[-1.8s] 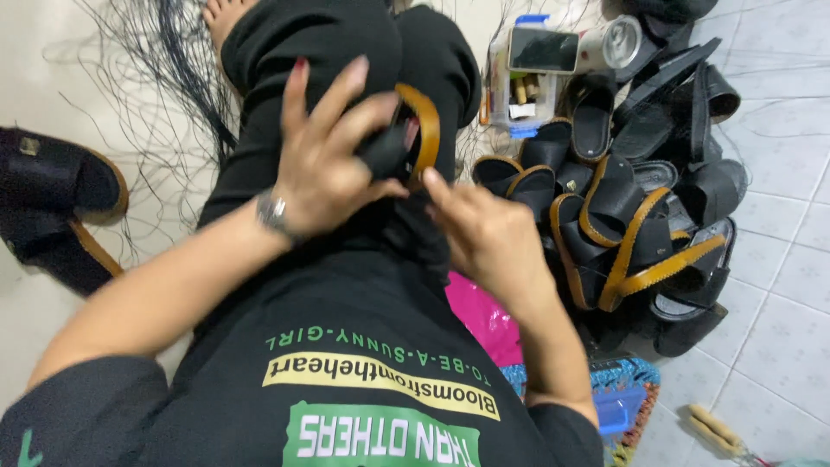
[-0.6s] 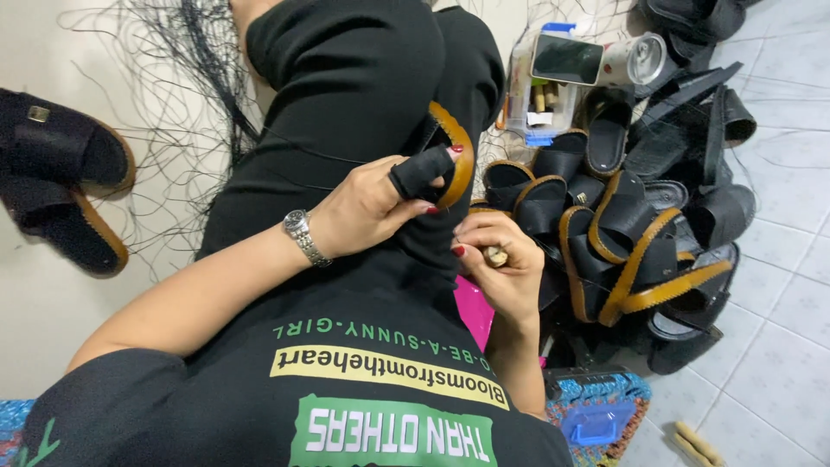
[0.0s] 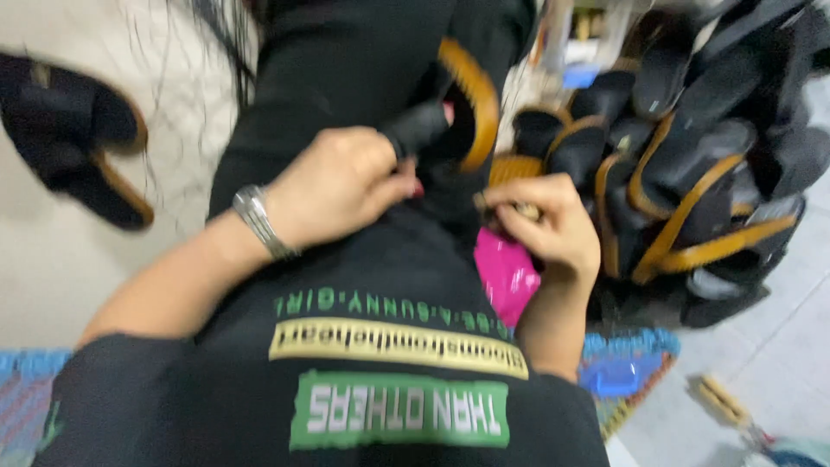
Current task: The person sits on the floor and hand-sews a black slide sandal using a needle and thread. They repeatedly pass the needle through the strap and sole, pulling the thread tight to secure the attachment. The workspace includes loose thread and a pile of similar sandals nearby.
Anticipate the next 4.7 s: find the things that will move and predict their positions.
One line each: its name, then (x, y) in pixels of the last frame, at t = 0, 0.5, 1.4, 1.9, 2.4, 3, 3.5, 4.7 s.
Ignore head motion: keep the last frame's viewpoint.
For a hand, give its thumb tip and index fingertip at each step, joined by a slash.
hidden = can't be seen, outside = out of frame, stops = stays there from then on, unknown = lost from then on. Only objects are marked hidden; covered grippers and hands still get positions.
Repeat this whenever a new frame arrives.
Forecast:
black slide sandal with tan sole: (460, 106) (450, 106) (450, 106) (452, 80) (443, 122) (464, 108) stops
wooden-handled sewing awl: (525, 210) (518, 202) (506, 187) (513, 124) (560, 184) (446, 273) (501, 182) (481, 188)
black sewing thread: (430, 171) (404, 139) (442, 163) (323, 137) (420, 193) (401, 166) (389, 149) (357, 144)
left hand: (420, 193)/(386, 184) outside (437, 151)/(380, 153) (446, 148)/(398, 161) (344, 164)/(330, 144) (402, 171)/(429, 104) (321, 108)/(243, 77) (429, 204)/(449, 184)
right hand: (491, 217)/(477, 209) outside (467, 162)/(469, 170) (482, 115)/(504, 80) (517, 172)/(523, 137) (440, 262)/(428, 233) (511, 192)/(483, 158) (489, 207)/(484, 186)

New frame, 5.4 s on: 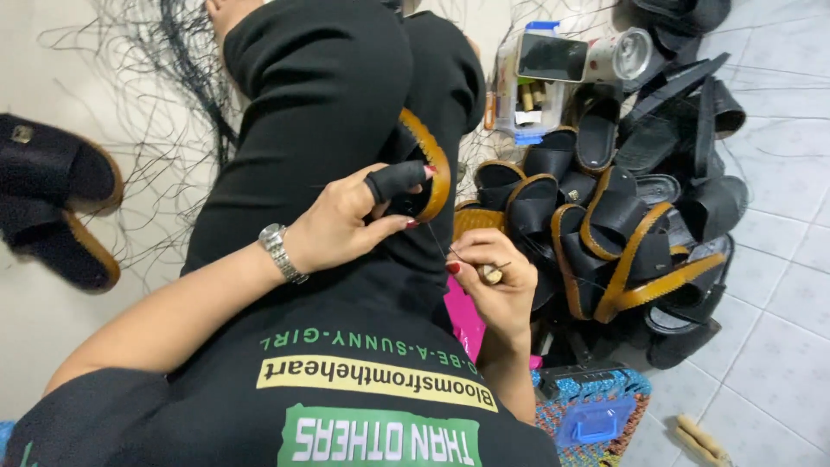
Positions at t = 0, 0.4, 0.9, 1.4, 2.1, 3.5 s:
black slide sandal with tan sole: (418, 158) (423, 158) (415, 156) (415, 156) (412, 133) (420, 143)
wooden-handled sewing awl: (490, 272) (525, 256) (399, 259) (425, 245) (457, 227) (472, 228)
black sewing thread: (436, 241) (458, 243) (391, 220) (390, 199) (417, 201) hidden
left hand: (406, 215)/(417, 187) (420, 221)/(419, 180) (391, 202)/(385, 208) (319, 163)/(279, 98) (398, 196)/(368, 197) (412, 224)/(418, 156)
right hand: (448, 264)/(449, 258) (480, 256)/(480, 256) (403, 224)/(398, 206) (610, 208)/(611, 196) (422, 207)/(422, 211) (459, 240)/(442, 198)

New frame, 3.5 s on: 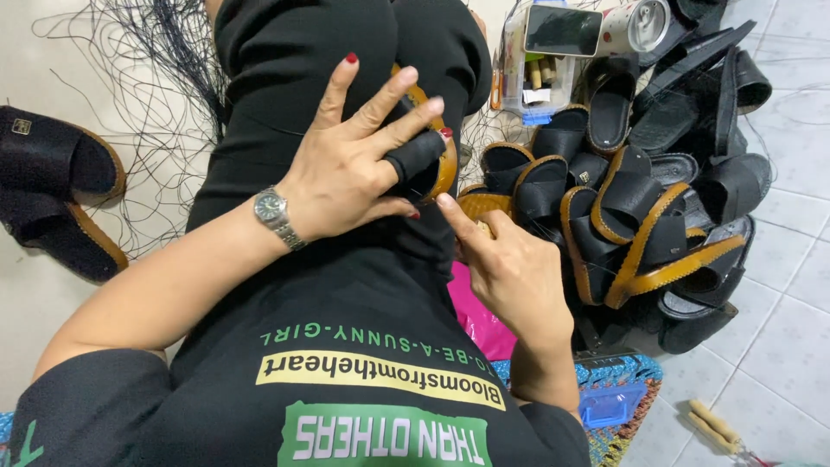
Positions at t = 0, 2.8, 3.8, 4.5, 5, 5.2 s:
black slide sandal with tan sole: (421, 136) (411, 131) (411, 131) (418, 133) (423, 114) (423, 114)
wooden-handled sewing awl: (477, 227) (739, 315) hidden (480, 235) (456, 231) (448, 211)
black sewing thread: hidden (348, 163) hidden (285, 155) (400, 194) (327, 162)
right hand: (464, 239)/(446, 196) (731, 271)/(770, 285) (477, 316)/(439, 304) (474, 248)/(455, 199) (447, 233)/(445, 205) (455, 222)/(449, 205)

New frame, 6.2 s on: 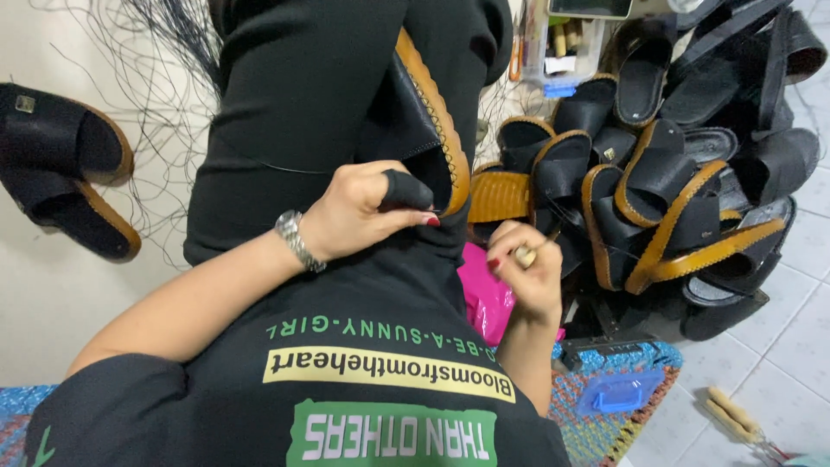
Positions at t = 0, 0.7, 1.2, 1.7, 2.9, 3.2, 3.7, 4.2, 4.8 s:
black slide sandal with tan sole: (418, 127) (419, 116) (419, 116) (419, 116) (424, 90) (433, 85) (431, 84) (429, 86) (422, 88)
wooden-handled sewing awl: (525, 256) (458, 261) (735, 314) (481, 246) (492, 177) (452, 260) (470, 204) (459, 200) (455, 204)
black sewing thread: (447, 223) (403, 210) (367, 165) (431, 209) (403, 173) (395, 163) (410, 174) stops
left hand: (431, 213)/(434, 193) (391, 195)/(399, 193) (140, 43)/(128, 38) (417, 188)/(374, 194) (425, 195)/(431, 144) (346, 178)/(375, 129) (395, 201)/(419, 77) (423, 184)/(432, 127) (407, 188)/(389, 169)
right hand: (484, 253)/(489, 256) (417, 234)/(411, 215) (723, 265)/(758, 268) (445, 221)/(440, 221) (451, 167)/(458, 138) (440, 266)/(427, 221) (481, 210)/(459, 172) (459, 214)/(455, 165) (452, 215)/(453, 182)

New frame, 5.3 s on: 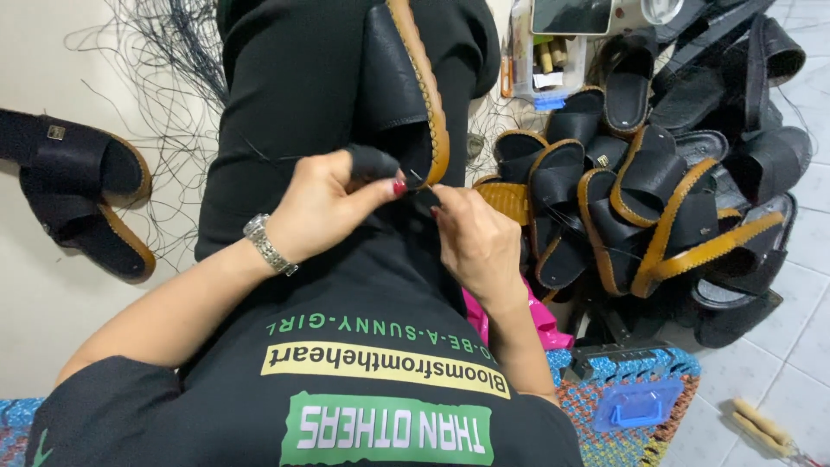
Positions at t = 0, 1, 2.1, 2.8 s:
black slide sandal with tan sole: (405, 97) (400, 119) (393, 114) (393, 114)
wooden-handled sewing awl: (434, 197) (507, 227) (722, 275) (455, 227)
black sewing thread: (389, 182) (444, 223) (353, 183) (409, 202)
left hand: (399, 189)/(405, 170) (418, 204)/(417, 189) unknown
right hand: (441, 215)/(434, 190) (476, 228)/(479, 229) (713, 236)/(735, 235) (415, 208)/(416, 214)

